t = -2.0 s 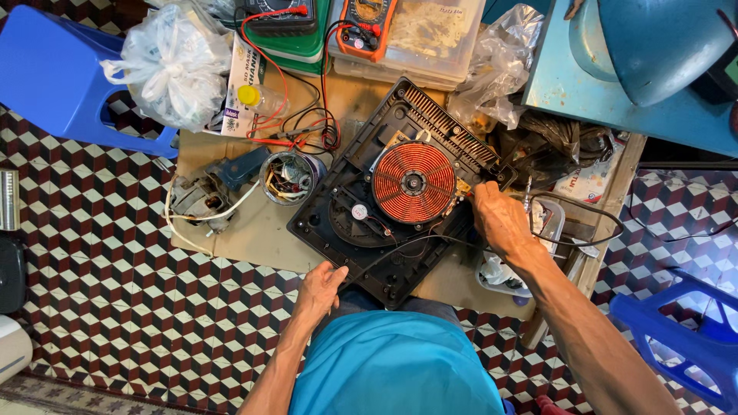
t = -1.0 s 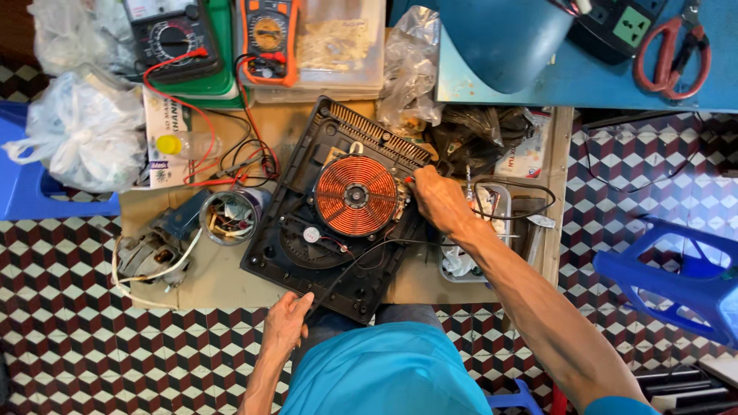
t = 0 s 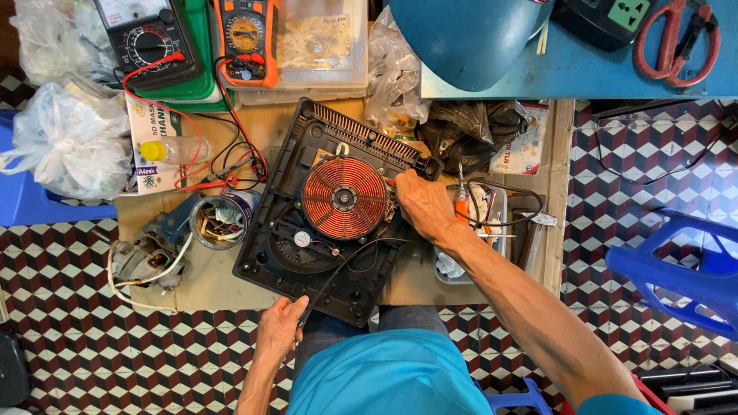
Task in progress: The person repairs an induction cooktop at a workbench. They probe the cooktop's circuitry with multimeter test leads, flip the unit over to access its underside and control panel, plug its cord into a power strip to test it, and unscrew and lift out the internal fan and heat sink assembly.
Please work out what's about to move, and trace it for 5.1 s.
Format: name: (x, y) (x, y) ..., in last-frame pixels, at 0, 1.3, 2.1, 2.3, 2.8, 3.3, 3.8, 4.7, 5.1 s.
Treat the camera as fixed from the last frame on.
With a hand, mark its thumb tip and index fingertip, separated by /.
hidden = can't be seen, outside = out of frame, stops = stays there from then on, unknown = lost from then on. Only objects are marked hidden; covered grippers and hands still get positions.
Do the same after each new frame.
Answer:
black power cord with white plug and alligator clips: (404, 240) (417, 251) (385, 261) (387, 262) (391, 257) (384, 255) (378, 258) (383, 241) (370, 269)
left hand: (305, 299)/(302, 314) (300, 306)/(296, 323) (284, 317)/(286, 322) (279, 321)/(281, 326) (278, 317)/(279, 322) (280, 310)/(278, 324) (276, 315)/(277, 321) (281, 299)/(286, 308) (292, 362)/(296, 350)
right hand: (404, 196)/(406, 187) (417, 200)/(415, 194) (389, 219)/(392, 212) (394, 213)/(391, 212) (393, 206)/(398, 204) (383, 215)/(386, 208) (377, 217)/(382, 212) (388, 204)/(395, 202) (401, 297)/(394, 274)

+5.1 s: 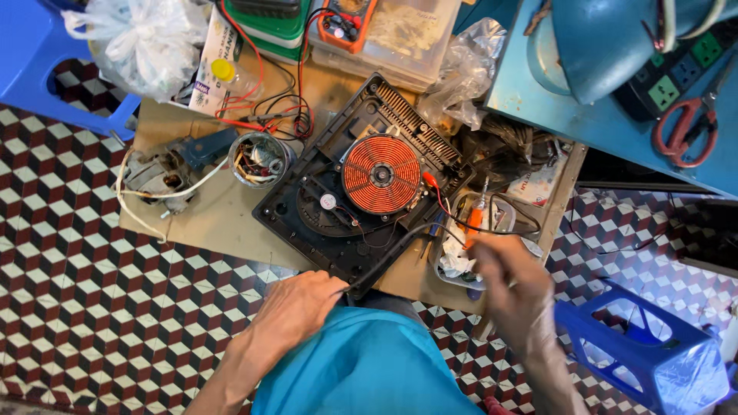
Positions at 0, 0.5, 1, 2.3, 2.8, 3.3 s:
black power cord with white plug and alligator clips: (444, 229) (547, 270) (609, 253) (603, 198) stops
left hand: (339, 297)/(343, 289) (514, 352)/(556, 293) (372, 241)/(366, 214) (343, 264)/(310, 252) (352, 268)/(320, 256) (355, 266)/(323, 253)
right hand: (478, 253)/(473, 235) (566, 332)/(567, 303) outside (702, 33)/(704, 34) (693, 31)/(702, 29) (688, 30)/(698, 35)

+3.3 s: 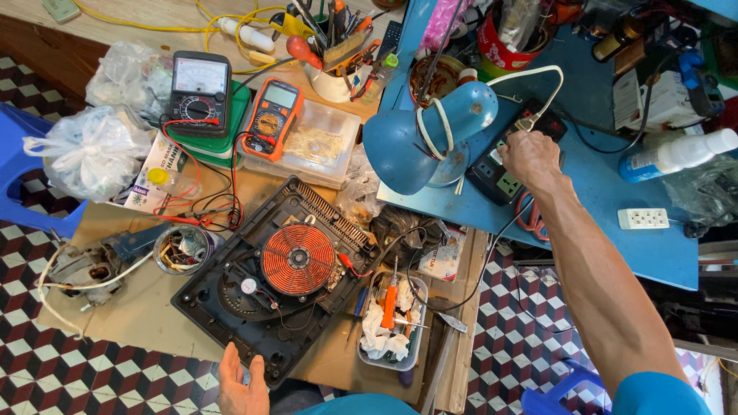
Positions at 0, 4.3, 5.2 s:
black power cord with white plug and alligator clips: (480, 274) (477, 289) (460, 262)
left hand: (259, 358)/(229, 346) (239, 313)/(240, 306) (362, 317)/(366, 306)
right hand: (500, 149)/(511, 152) (436, 160)/(452, 160) (496, 156)/(501, 144)

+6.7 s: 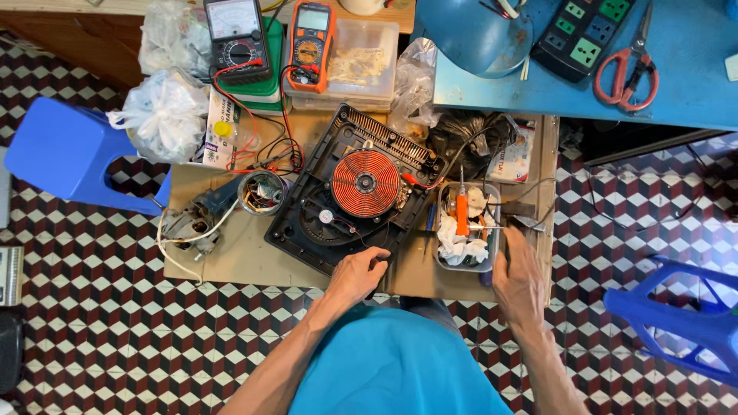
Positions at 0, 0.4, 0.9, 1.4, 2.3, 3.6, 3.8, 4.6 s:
left hand: (383, 264)/(385, 253) (381, 279)/(387, 278) outside outside outside outside outside outside
right hand: (503, 258)/(510, 233) (451, 361)/(473, 349) (429, 382)/(443, 372) outside outside outside outside outside

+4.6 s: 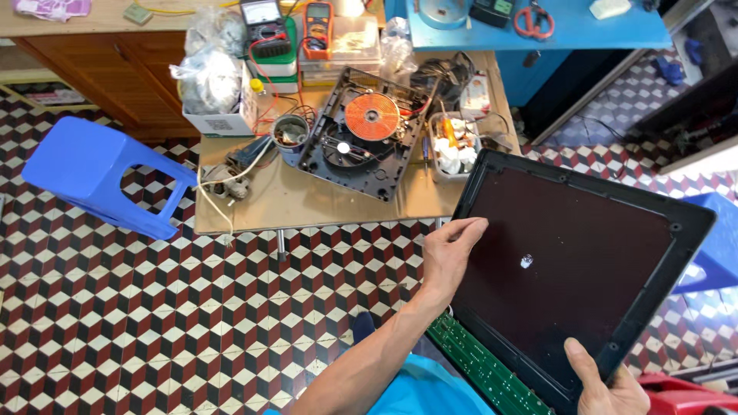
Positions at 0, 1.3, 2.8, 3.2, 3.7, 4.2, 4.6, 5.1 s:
black glass cooktop cover with green control board: (553, 288) (509, 175) (488, 178) (484, 184) (478, 184) stops
left hand: (481, 225)/(481, 220) (394, 145)/(394, 145) (393, 150)/(394, 140) (391, 143)/(391, 137) (393, 149)/(399, 141) (389, 151)/(389, 150) (391, 150)/(388, 151) (387, 154)/(383, 155)
right hand: (574, 343)/(580, 350) (512, 185)/(512, 192) (487, 189)/(487, 201) (486, 193)/(482, 206) (483, 195)/(478, 206) (485, 198)/(482, 211) (484, 199)/(479, 210) (481, 199)/(475, 209)

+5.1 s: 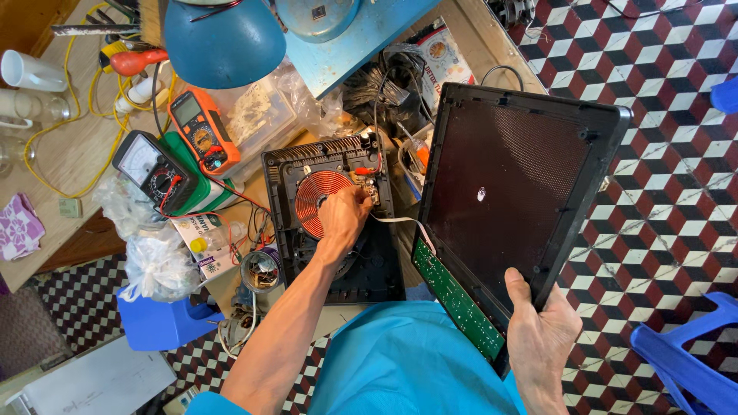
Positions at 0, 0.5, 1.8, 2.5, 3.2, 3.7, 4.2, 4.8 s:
black glass cooktop cover with green control board: (507, 217) (506, 214) (509, 212) (488, 187) (334, 209) (364, 223) (355, 235) (330, 220)
left hand: (368, 199)/(365, 198) (363, 203)/(355, 203) (370, 205)/(358, 206) (521, 289)/(454, 200) (328, 239)/(328, 217) (316, 183)/(335, 163) (350, 198)/(359, 173) (344, 180)/(354, 155)
right hand: (516, 276)/(512, 303) (513, 275)/(512, 306) (517, 273)/(512, 298) (502, 273)/(515, 269) (426, 231)/(446, 189) (468, 194)/(464, 191) (446, 260)/(434, 255) (446, 239)/(446, 212)

